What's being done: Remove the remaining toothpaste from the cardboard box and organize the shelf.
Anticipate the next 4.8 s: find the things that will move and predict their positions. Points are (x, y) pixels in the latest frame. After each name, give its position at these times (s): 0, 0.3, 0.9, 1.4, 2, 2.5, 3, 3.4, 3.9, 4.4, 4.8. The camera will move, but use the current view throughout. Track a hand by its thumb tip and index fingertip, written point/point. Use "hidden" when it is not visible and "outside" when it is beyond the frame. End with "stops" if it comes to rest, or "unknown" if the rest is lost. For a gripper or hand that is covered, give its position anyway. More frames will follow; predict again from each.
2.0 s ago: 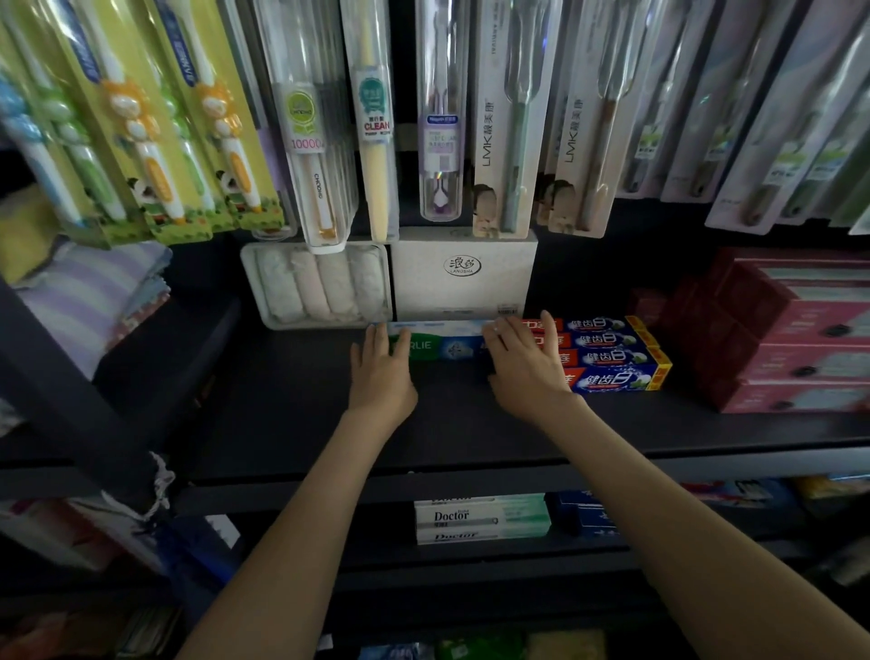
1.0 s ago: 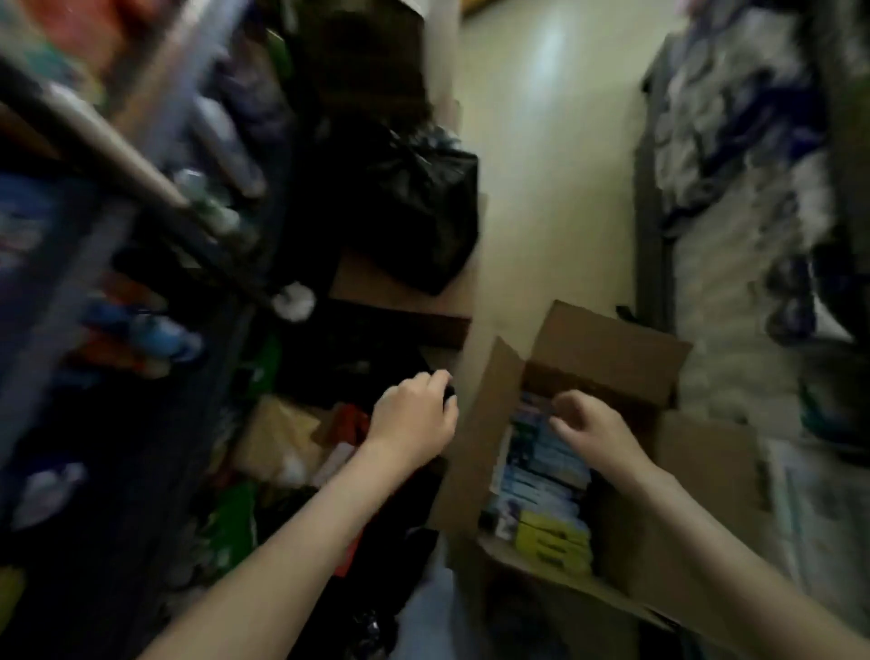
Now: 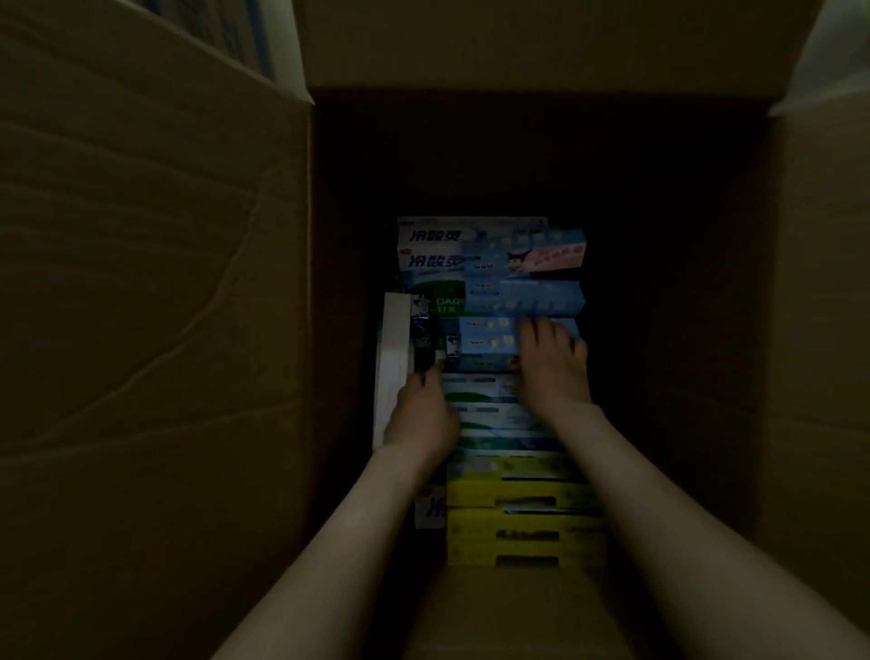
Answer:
white and green Doctor toothpaste box: (394, 365) (393, 360) (472, 389) (526, 466) hidden hidden hidden hidden hidden hidden hidden
left hand: (452, 399)/(438, 355) (409, 419)/(383, 355) (491, 458)/(491, 422) (430, 418)/(433, 369) unknown
right hand: (518, 368)/(521, 311) (532, 394)/(538, 324) (454, 390)/(454, 393) (512, 411)/(450, 379) unknown

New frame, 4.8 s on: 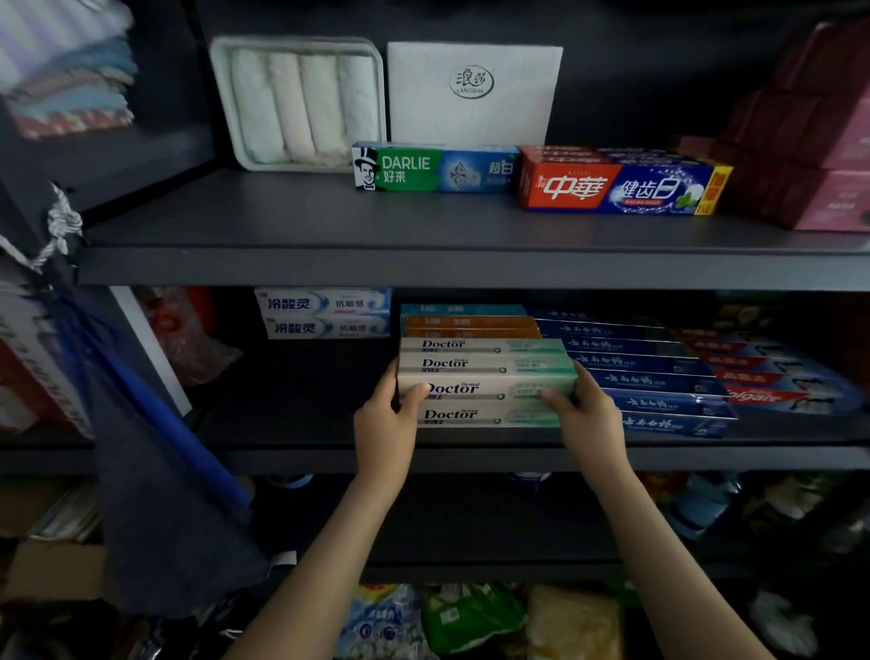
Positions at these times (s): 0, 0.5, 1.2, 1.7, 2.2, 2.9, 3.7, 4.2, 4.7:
white and green Doctor toothpaste box: (485, 385) (491, 340) (483, 333) stops
left hand: (422, 386)/(405, 354) (433, 344)/(431, 331) (424, 341)/(410, 284) (447, 336)/(455, 288) (589, 487)/(582, 457) outside outside outside outside
right hand: (546, 389)/(563, 357) (550, 340)/(554, 319) (529, 340)/(554, 297) (504, 331)/(491, 289) (609, 477)/(608, 439) outside outside outside outside

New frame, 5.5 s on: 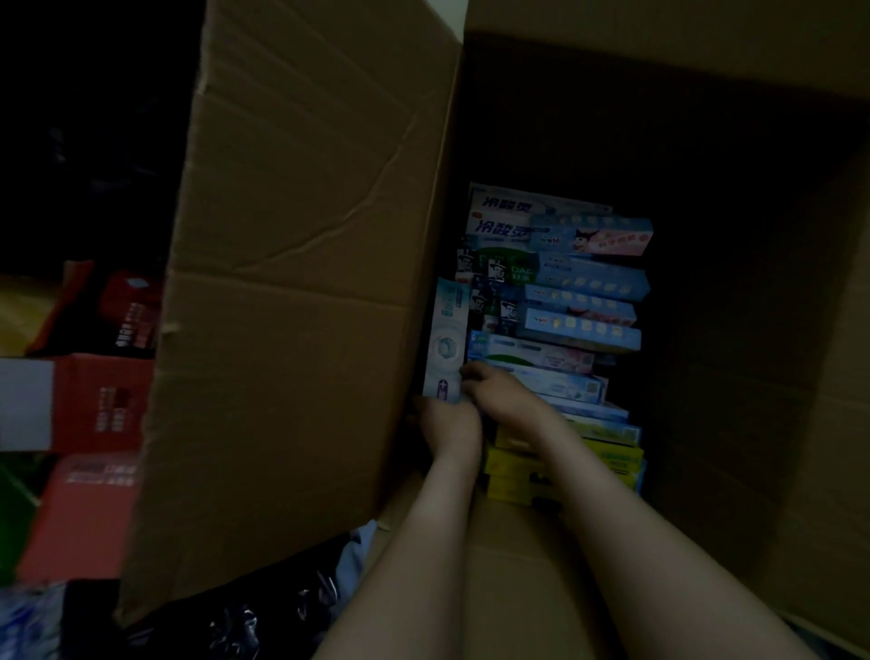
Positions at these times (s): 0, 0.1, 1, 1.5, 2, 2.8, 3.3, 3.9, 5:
teal toothpaste box with hexagon logo: (446, 347) (452, 344) (515, 347) hidden hidden hidden hidden hidden hidden
left hand: (459, 401)/(430, 398) (468, 403)/(431, 386) (479, 365)/(423, 329) unknown
right hand: (462, 386)/(456, 373) (467, 387)/(461, 372) (575, 360)/(545, 359) unknown

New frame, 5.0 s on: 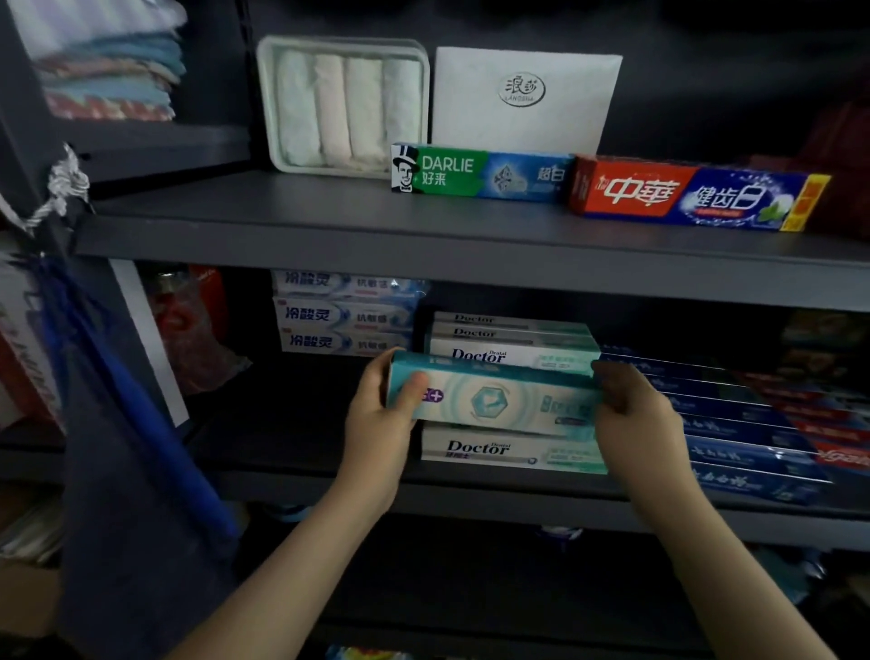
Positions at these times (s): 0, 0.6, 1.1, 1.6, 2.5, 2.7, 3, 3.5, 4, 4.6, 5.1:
teal toothpaste box with hexagon logo: (492, 396) (524, 385) (512, 370) (514, 373) (526, 401) (530, 391) (517, 381) (519, 390) (510, 390) stops
left hand: (419, 372)/(407, 347) (454, 367)/(450, 371) (449, 355)/(436, 353) (452, 361)/(436, 347) (453, 390)/(437, 366) (459, 377)/(445, 364) (448, 369)/(439, 369) (451, 384)/(436, 367) outside/(685, 584) unknown
right hand: (612, 408)/(589, 359) (602, 410)/(602, 363) (587, 394)/(579, 356) (598, 387)/(587, 355) (596, 406)/(616, 368) (608, 405)/(624, 366) (593, 391)/(609, 358) (591, 405)/(605, 369) (760, 604)/(787, 549) unknown

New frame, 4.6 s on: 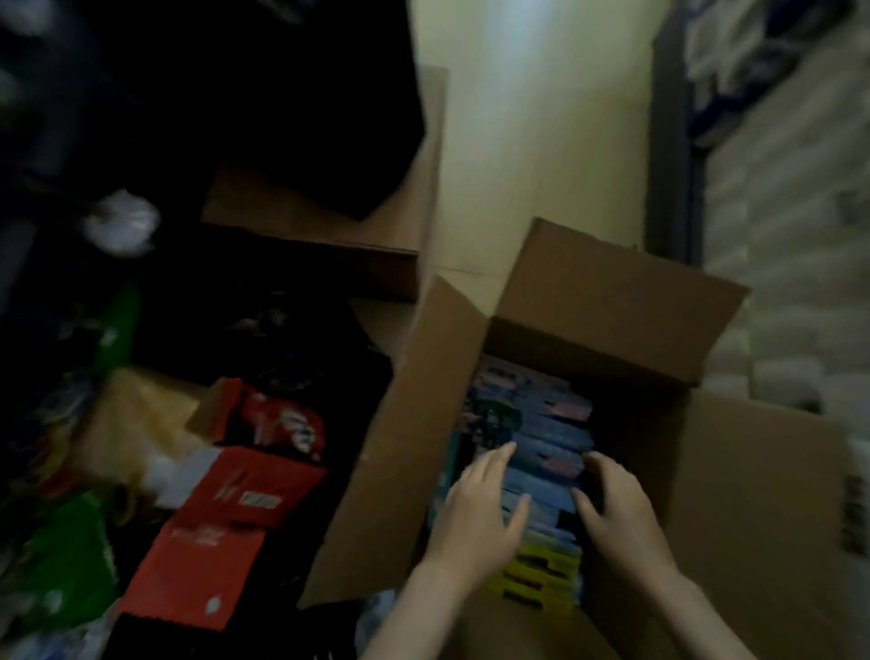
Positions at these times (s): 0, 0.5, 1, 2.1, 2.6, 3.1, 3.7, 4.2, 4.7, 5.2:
teal toothpaste box with hexagon logo: (446, 476) (446, 476) (446, 476) (447, 466) (490, 452) (868, 510) hidden hidden hidden hidden
left hand: (536, 487)/(520, 430) (540, 548)/(516, 472) (517, 578)/(510, 515) (479, 481)/(470, 480) (518, 461)/(489, 441) outside/(769, 538) unknown
right hand: (567, 487)/(581, 449) (545, 532)/(565, 494) (533, 590)/(537, 522) (501, 475)/(501, 464) (527, 460)/(530, 449) outside/(797, 463) unknown

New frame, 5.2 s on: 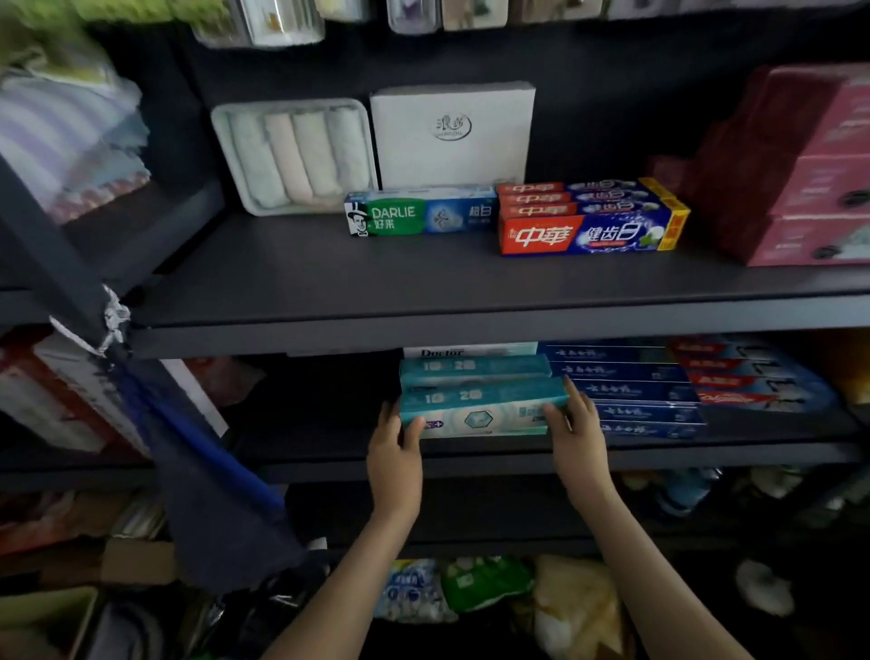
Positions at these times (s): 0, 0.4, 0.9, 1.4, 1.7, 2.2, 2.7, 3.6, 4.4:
left hand: (419, 414)/(406, 404) (419, 401)/(406, 373) (449, 424)/(402, 393) outside outside outside outside outside outside
right hand: (547, 405)/(564, 375) (544, 396)/(560, 363) (544, 418)/(576, 380) outside outside outside outside outside outside

